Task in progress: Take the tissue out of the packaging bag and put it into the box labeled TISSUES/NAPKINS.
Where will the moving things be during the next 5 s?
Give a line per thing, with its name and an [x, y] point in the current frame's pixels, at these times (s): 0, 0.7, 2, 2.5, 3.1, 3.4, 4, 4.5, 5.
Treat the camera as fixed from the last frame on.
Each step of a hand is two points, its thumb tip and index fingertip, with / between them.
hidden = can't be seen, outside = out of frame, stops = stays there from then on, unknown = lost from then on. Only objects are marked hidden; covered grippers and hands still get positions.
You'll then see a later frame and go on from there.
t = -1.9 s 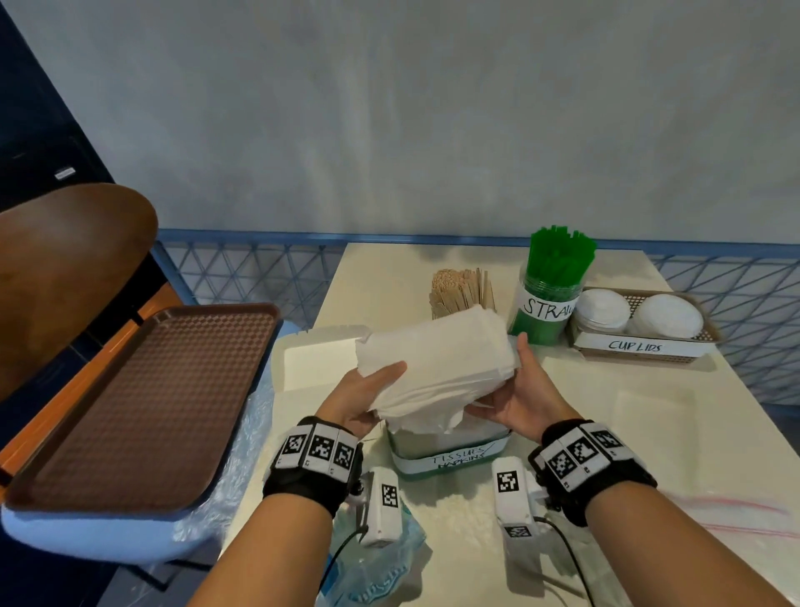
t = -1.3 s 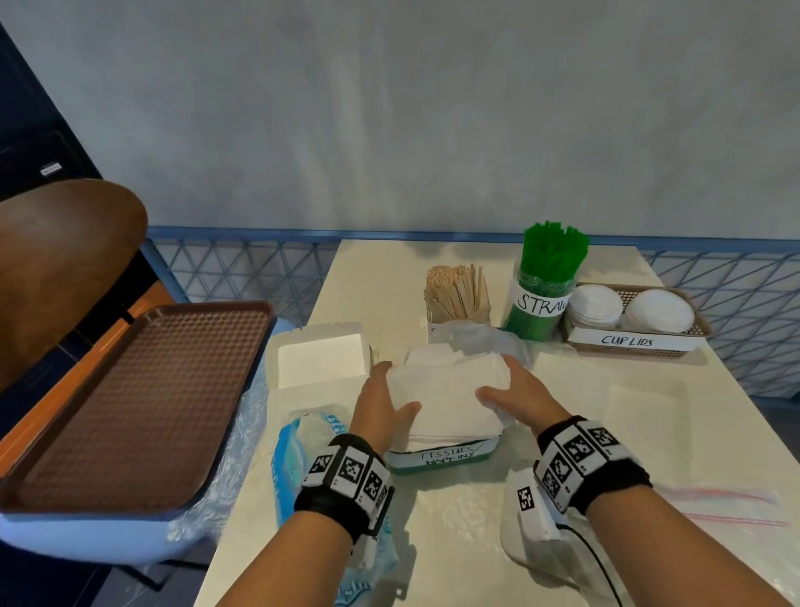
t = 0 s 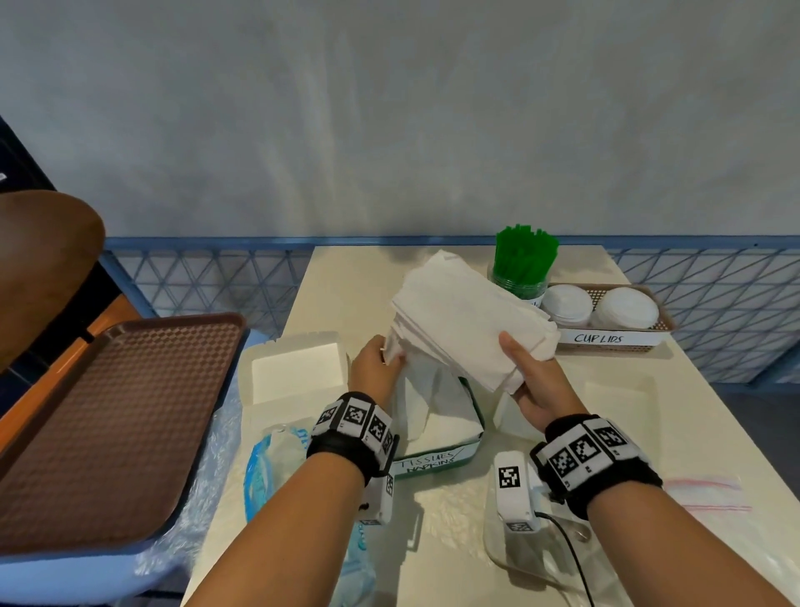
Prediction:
stack of white tissues: [470, 320] [413, 344] [420, 410] [418, 408] [415, 411] [421, 408] [419, 413] [412, 412] [412, 411]
left hand: [398, 350]/[392, 349] [387, 388]/[391, 355] [394, 425]/[373, 388] [387, 437]/[386, 388] [368, 432]/[376, 392] [398, 439]/[392, 393] [389, 438]/[390, 395] [397, 433]/[399, 413] [400, 430]/[396, 411]
right hand: [503, 335]/[503, 317] [446, 353]/[441, 338] [439, 388]/[451, 368] [444, 420]/[421, 384] [446, 419]/[435, 369] [454, 401]/[439, 361] [445, 419]/[440, 384] [427, 434]/[419, 410] [425, 412]/[423, 411]

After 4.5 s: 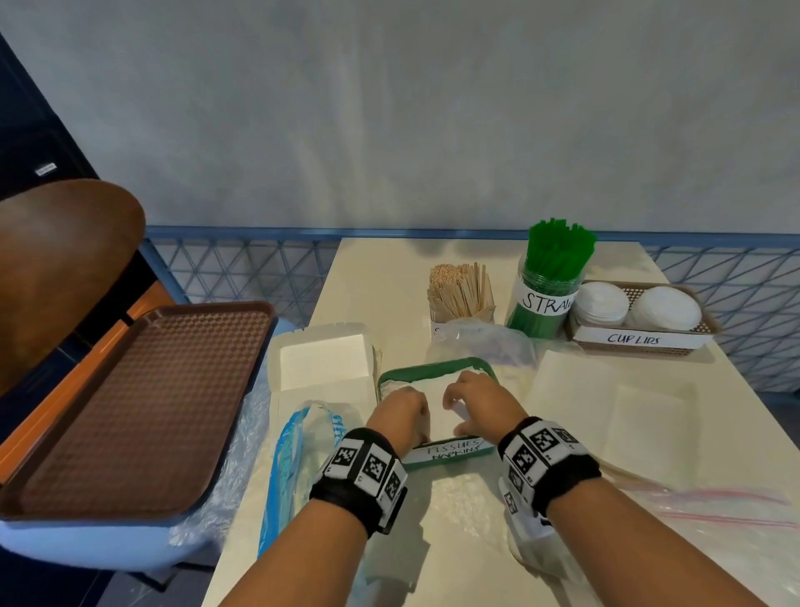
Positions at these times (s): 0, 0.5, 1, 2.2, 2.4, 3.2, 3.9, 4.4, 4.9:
cream tissue box lid with slot: [535, 546] [535, 546] [535, 546] [535, 546] [535, 546] [550, 540] [562, 536] [536, 434] [436, 393]
left hand: [423, 426]/[424, 406] [425, 423]/[421, 404] [410, 405]/[414, 381] [404, 390]/[400, 377] [407, 393]/[402, 381] [421, 390]/[424, 384] [418, 413]/[423, 391] [418, 396]/[427, 398] [417, 394]/[421, 382]
right hand: [452, 428]/[445, 404] [451, 406]/[449, 405] [462, 414]/[454, 422] [455, 396]/[441, 366] [449, 384]/[443, 371] [460, 383]/[463, 362] [523, 531]/[566, 506] [522, 411]/[513, 412] [436, 396]/[442, 417]

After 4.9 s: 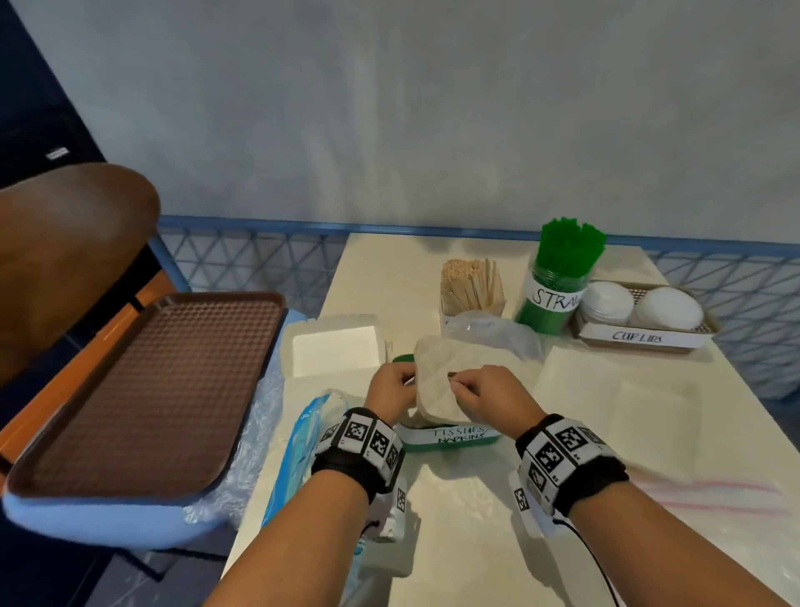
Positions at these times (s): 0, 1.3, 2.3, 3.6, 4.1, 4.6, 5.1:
green box labeled TISSUES/NAPKINS: [450, 434] [450, 434] [464, 433] [374, 234] [379, 294] [401, 286] [402, 291]
cream tissue box lid with slot: [460, 375] [450, 376] [451, 389] [374, 205] [381, 267] stops
left hand: [433, 381]/[436, 370] [396, 357]/[389, 354] [404, 371]/[399, 349] [337, 208]/[347, 184] [347, 281]/[349, 267] [387, 265]/[392, 257] [387, 288]/[397, 280]
right hand: [452, 384]/[457, 404] [485, 350]/[491, 329] [495, 373]/[489, 346] [406, 188]/[408, 186] [401, 249]/[413, 260] [443, 258]/[438, 261] [468, 310]/[465, 315]

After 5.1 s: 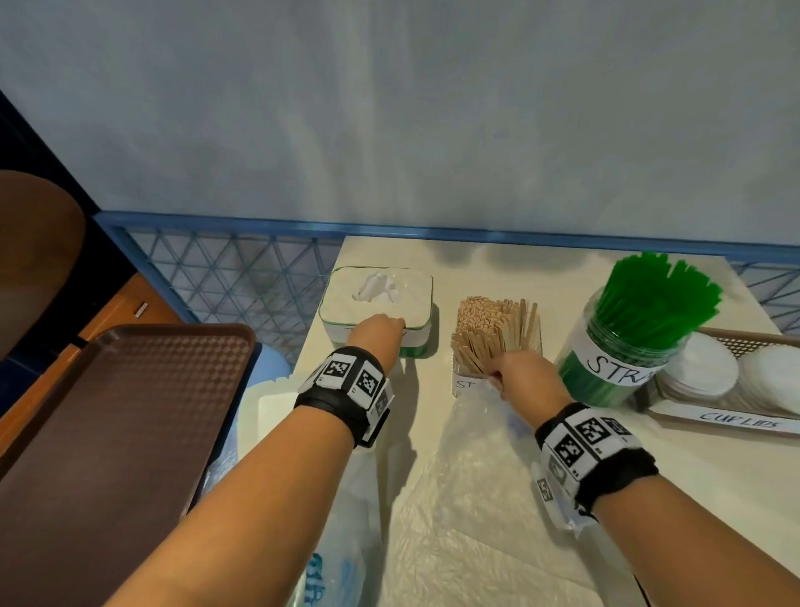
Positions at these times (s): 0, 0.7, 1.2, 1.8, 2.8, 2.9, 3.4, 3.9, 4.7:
green box labeled TISSUES/NAPKINS: [402, 335] [402, 329] [365, 327] [399, 335] stops
container of wooden stirrers: [495, 344] [492, 303] stops
jar of green straws: [631, 332] [631, 332] [631, 332] [629, 327] [592, 292] [591, 291] [595, 291] [603, 298] [596, 292]
brown basket of cup lids: [731, 382] [731, 382] [731, 382] [748, 382] [709, 338] [708, 336] [712, 335] [725, 341] [721, 337]
left hand: [381, 338]/[396, 322] [385, 337]/[395, 318] [438, 310]/[440, 300] [630, 371]/[640, 347] [600, 303]/[594, 293] [600, 303]/[594, 292] [598, 306]/[601, 290] [576, 330]/[602, 293] [584, 327]/[607, 283]
right hand: [492, 372]/[488, 376] [490, 320]/[487, 324] [512, 298]/[505, 294] [755, 407]/[744, 392] [690, 348]/[682, 350] [690, 347]/[682, 348] [689, 348]/[686, 346] [672, 374]/[679, 343] [689, 387]/[698, 341]

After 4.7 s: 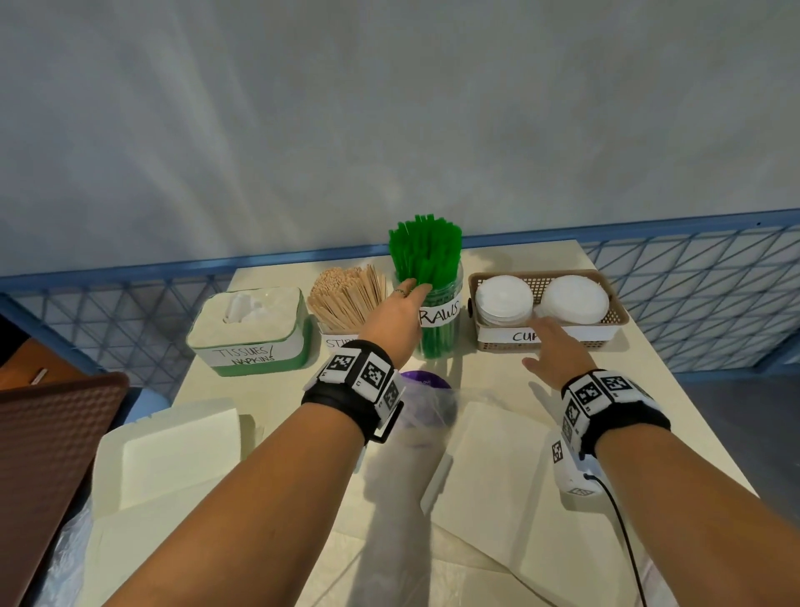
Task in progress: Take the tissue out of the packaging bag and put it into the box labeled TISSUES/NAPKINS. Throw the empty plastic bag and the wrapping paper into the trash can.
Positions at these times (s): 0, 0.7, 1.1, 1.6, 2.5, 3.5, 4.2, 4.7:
blue and clear tissue packaging bag: [116, 591] [116, 591] [116, 591] outside outside outside outside outside
clear zip bag with pink seal: hidden outside outside outside outside [600, 597] [209, 604] outside
translucent plastic bag: [419, 419] [419, 419] [419, 419] [419, 419] [419, 419] [419, 419] [419, 419] [381, 462]
crinkled clear plastic wrapper: [419, 544] [419, 544] [419, 544] [419, 544] [419, 544] [419, 544] [419, 544] [405, 520]
left hand: [411, 319]/[427, 277] [294, 341]/[277, 306] [160, 602]/[126, 557] outside outside outside/[523, 593] outside/[207, 569] outside/[262, 553]
right hand: [525, 358]/[529, 316] [384, 387]/[386, 376] outside/[239, 547] outside outside outside [405, 603]/[408, 556] [361, 512]/[362, 528]

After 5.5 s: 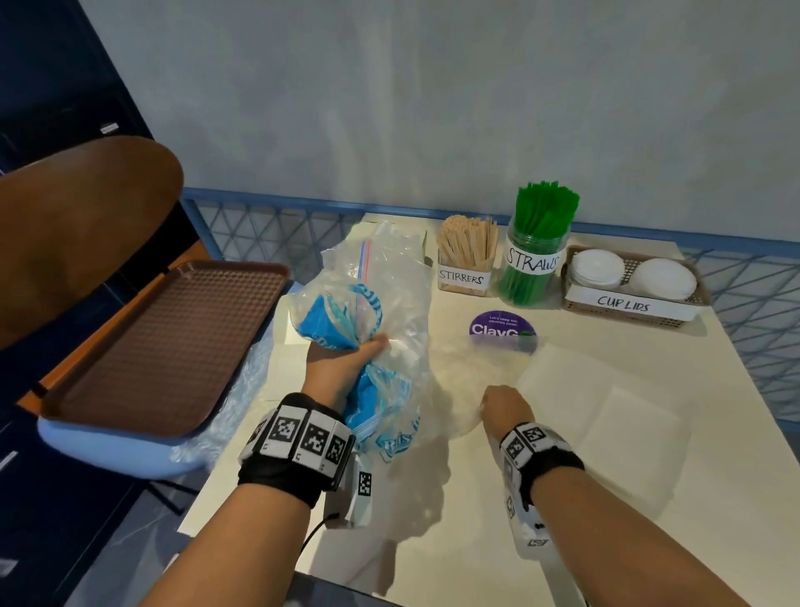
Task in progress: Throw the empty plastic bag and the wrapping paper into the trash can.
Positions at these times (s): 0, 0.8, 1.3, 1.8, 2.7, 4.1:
blue and clear tissue packaging bag: [359, 369] [406, 385] [194, 374] [148, 382] [281, 356] [181, 346]
clear zip bag with pink seal: [390, 307] [447, 321] [167, 298] [124, 315] [247, 279] [174, 295]
translucent plastic bag: [406, 269] [460, 274] [228, 244] [191, 251] hidden hidden
crinkled clear plastic wrapper: [469, 382] [479, 381] [256, 382] [196, 372] hidden hidden
thin clear plastic sheet: [268, 449] [268, 449] [268, 449] [301, 453] [369, 369] [243, 337]
left hand: [387, 337]/[368, 318] [454, 364]/[441, 333] [217, 326]/[224, 328] [172, 344]/[177, 336] [283, 326]/[276, 325] [198, 342]/[114, 302]
right hand: [492, 396]/[489, 393] [446, 323]/[430, 318] [321, 392]/[315, 379] [332, 412]/[333, 407] [430, 255]/[434, 282] [252, 371]/[252, 350]

